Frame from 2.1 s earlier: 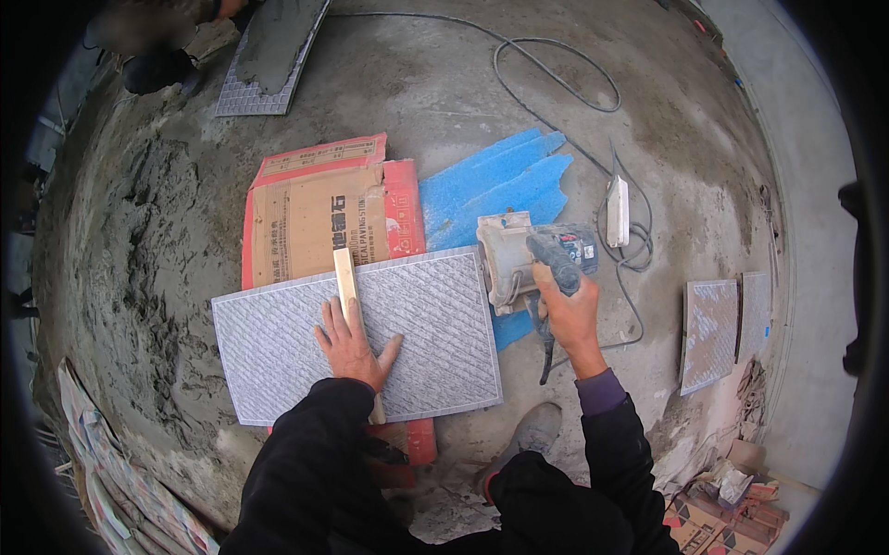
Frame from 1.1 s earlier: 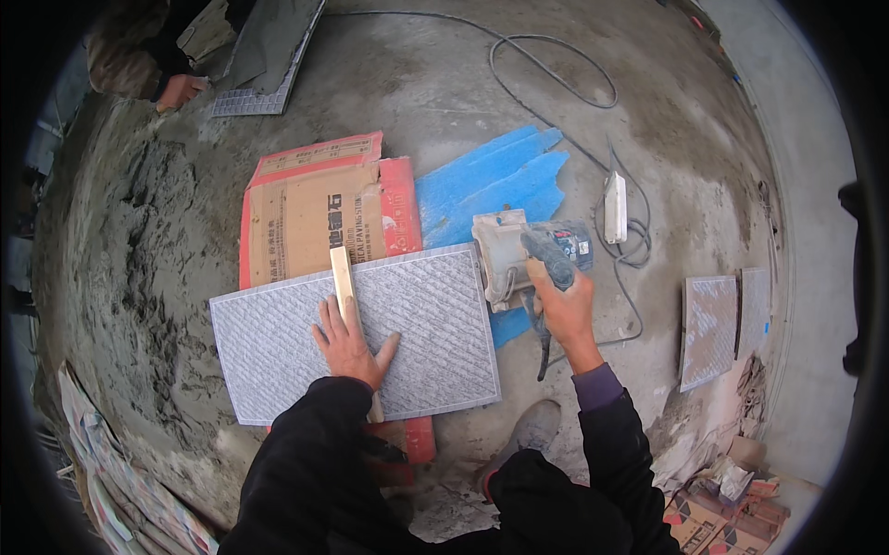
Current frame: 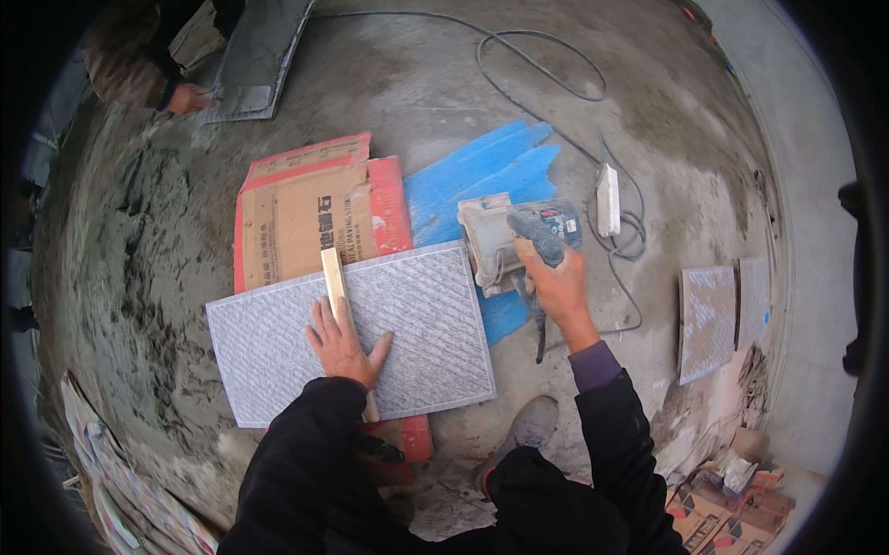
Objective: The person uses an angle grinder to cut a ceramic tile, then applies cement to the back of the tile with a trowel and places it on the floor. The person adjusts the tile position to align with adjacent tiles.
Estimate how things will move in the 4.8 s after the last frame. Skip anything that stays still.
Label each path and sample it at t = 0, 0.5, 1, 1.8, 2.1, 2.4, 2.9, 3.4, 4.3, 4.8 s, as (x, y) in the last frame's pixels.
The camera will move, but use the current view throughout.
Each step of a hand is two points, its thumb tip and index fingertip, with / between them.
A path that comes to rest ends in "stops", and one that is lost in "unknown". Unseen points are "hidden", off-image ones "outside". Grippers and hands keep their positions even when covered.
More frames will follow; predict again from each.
handheld electric tile cutter: (517, 241) (517, 251) (565, 320) (553, 375) (546, 376) (540, 379) (537, 375) (536, 364) (525, 279) (564, 265)
right hand: (520, 242)/(519, 235) (526, 252)/(523, 242) (588, 320)/(579, 325) (559, 376)/(551, 372) (552, 381)/(548, 370) (545, 385)/(543, 373) (541, 382)/(540, 370) (539, 371)/(537, 360) (563, 245)/(555, 269) (613, 228)/(599, 245)

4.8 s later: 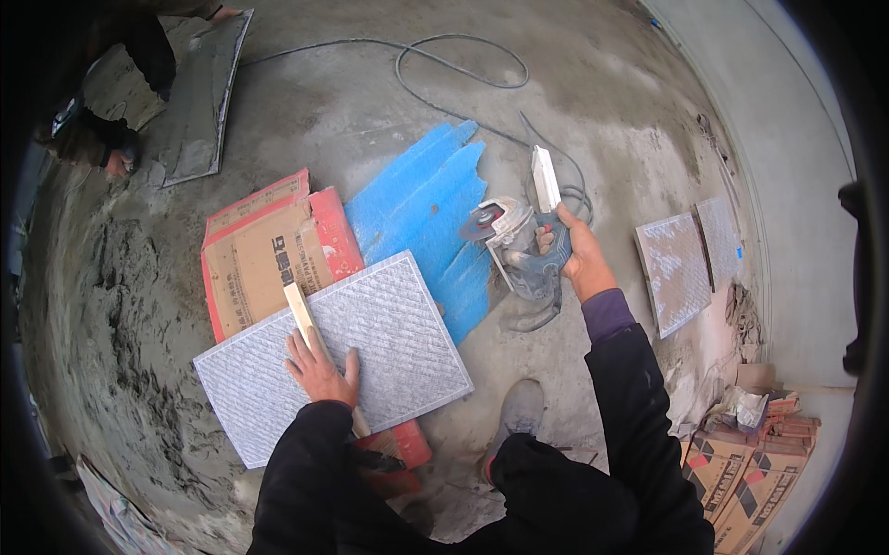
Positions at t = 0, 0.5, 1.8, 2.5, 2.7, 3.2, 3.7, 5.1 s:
large grey textured tile: (333, 359) (328, 374) (319, 380) (324, 366) (321, 378) outside hidden hidden
handheld electric tile cutter: (521, 247) (536, 227) (533, 225) (533, 225) (533, 225) (533, 225) (533, 225) hidden
wooden stick: (324, 361) (322, 353) (554, 322) hidden hidden hidden hidden hidden
left hand: (350, 355)/(307, 330) (351, 355)/(312, 333) (251, 397)/(231, 394) (214, 397)/(232, 407) (209, 419)/(231, 428) outside unknown
right hand: (557, 202)/(548, 221) (571, 185)/(560, 192) (558, 346)/(569, 333) (458, 314)/(455, 315) (462, 311)/(463, 312) (544, 431)/(531, 399) unknown

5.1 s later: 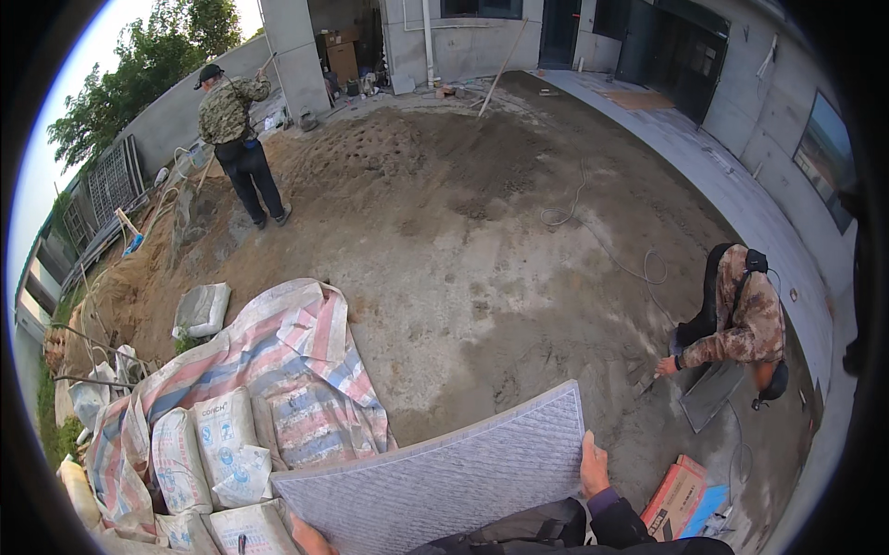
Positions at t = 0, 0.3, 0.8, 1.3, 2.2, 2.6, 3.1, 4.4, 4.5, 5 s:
large grey textured tile: (444, 488) (395, 377) (408, 244) (472, 183) (548, 116) (584, 59) (570, 78) (584, 107) (587, 108) (653, 156)
left hand: (298, 513)/(301, 506) (260, 416)/(265, 418) (302, 247)/(305, 255) (398, 148)/(401, 161) (501, 91)/(504, 100) (538, 47)/(549, 52) (555, 66)/(561, 74) (621, 115)/(615, 120) (623, 113)/(618, 117) (683, 168)/(679, 175)
right hand: (591, 433)/(570, 441) (522, 336)/(508, 352) (522, 240)/(510, 252) (564, 223)/(553, 237) (610, 144)/(600, 153) (666, 77)/(657, 62) (621, 91)/(633, 102) (546, 112)/(557, 125) (551, 116)/(561, 129) (620, 152)/(627, 169)

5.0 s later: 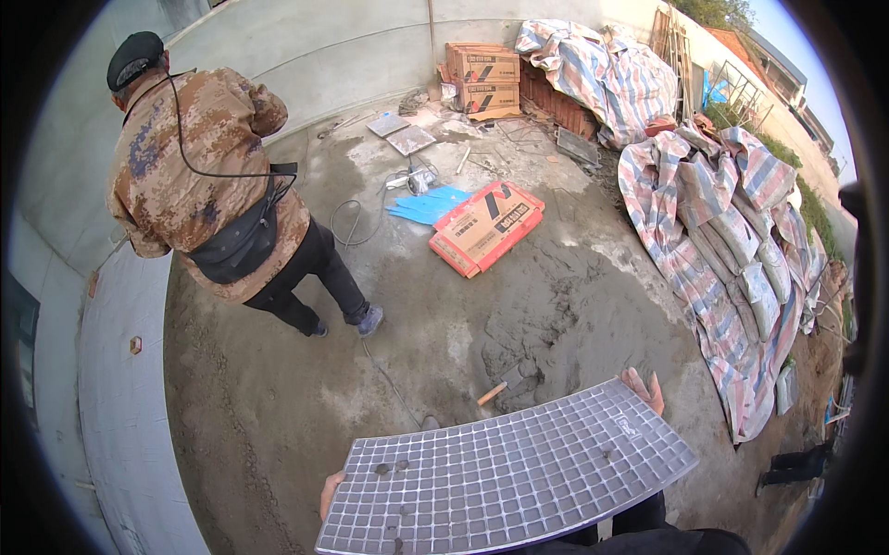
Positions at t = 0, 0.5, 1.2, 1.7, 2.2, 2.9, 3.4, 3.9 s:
large grey textured tile: (500, 475) (434, 365) (440, 302) (460, 277) (463, 274) (404, 258) (375, 262) (365, 278)
left hand: (341, 478)/(348, 473) (314, 318)/(328, 326) (381, 241)/(389, 254) (427, 222)/(430, 232) (430, 222)/(434, 232) (328, 248)/(333, 254) (301, 267)/(305, 276) (296, 266)/(295, 273)
right hand: (657, 376)/(630, 371) (588, 344)/(561, 350) (541, 333)/(531, 342) (524, 313)/(517, 324) (519, 303)/(513, 313) (454, 228)/(459, 244) (413, 221)/(422, 235) (429, 220)/(436, 226)

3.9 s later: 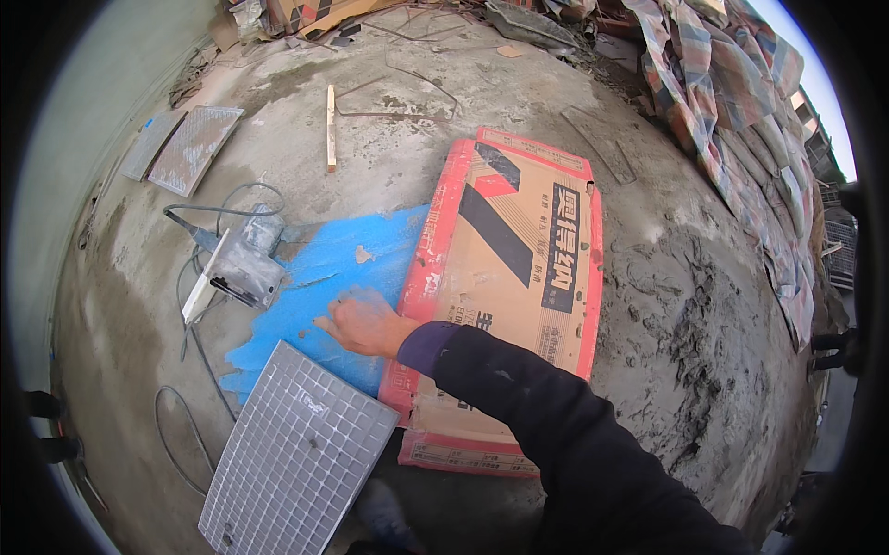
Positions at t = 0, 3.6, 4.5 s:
large grey textured tile: (294, 458) (292, 462) (308, 475)
flattened red-edged cardboard box: (507, 291) (486, 264) (470, 267)
right hand: (323, 329)/(344, 323) (437, 283)/(436, 265) (376, 288)/(387, 272)

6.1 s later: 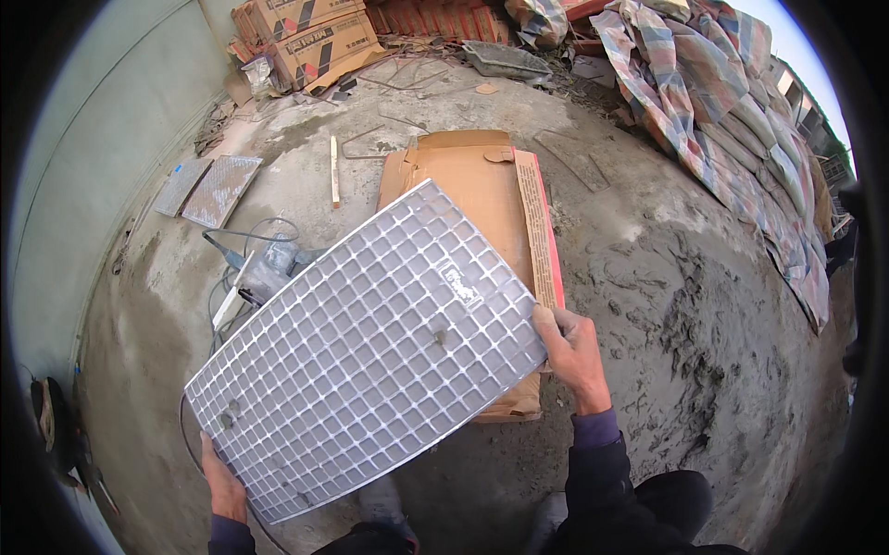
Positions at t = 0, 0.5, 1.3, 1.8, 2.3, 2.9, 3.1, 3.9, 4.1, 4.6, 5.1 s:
large grey textured tile: (364, 354) (464, 336) (429, 320) (456, 306) (459, 305) (460, 307) (460, 307) (455, 318) stops
wooden-handled trowel: hidden hidden (690, 521) (660, 528) (666, 517) (717, 449) (725, 443) (544, 330) (504, 309) (624, 371) (694, 460)
left hand: (204, 431)/(222, 423) (317, 337)/(330, 342) (353, 314)/(350, 310) (519, 412)/(509, 414) (524, 409)/(512, 415) (509, 392)/(496, 403) (511, 384)/(498, 396) (526, 489)/(507, 495) (516, 495)/(499, 501) (512, 478)/(500, 479) (530, 440)/(514, 447)
right hand: (539, 312)/(538, 338) (618, 316)/(609, 341) (740, 471)/(741, 474) outside (648, 532)/(635, 546) (715, 443)/(704, 453) (718, 440)/(708, 451) (589, 383)/(603, 377) (554, 363)/(561, 359) (611, 435)/(623, 440) (687, 466)/(675, 476)

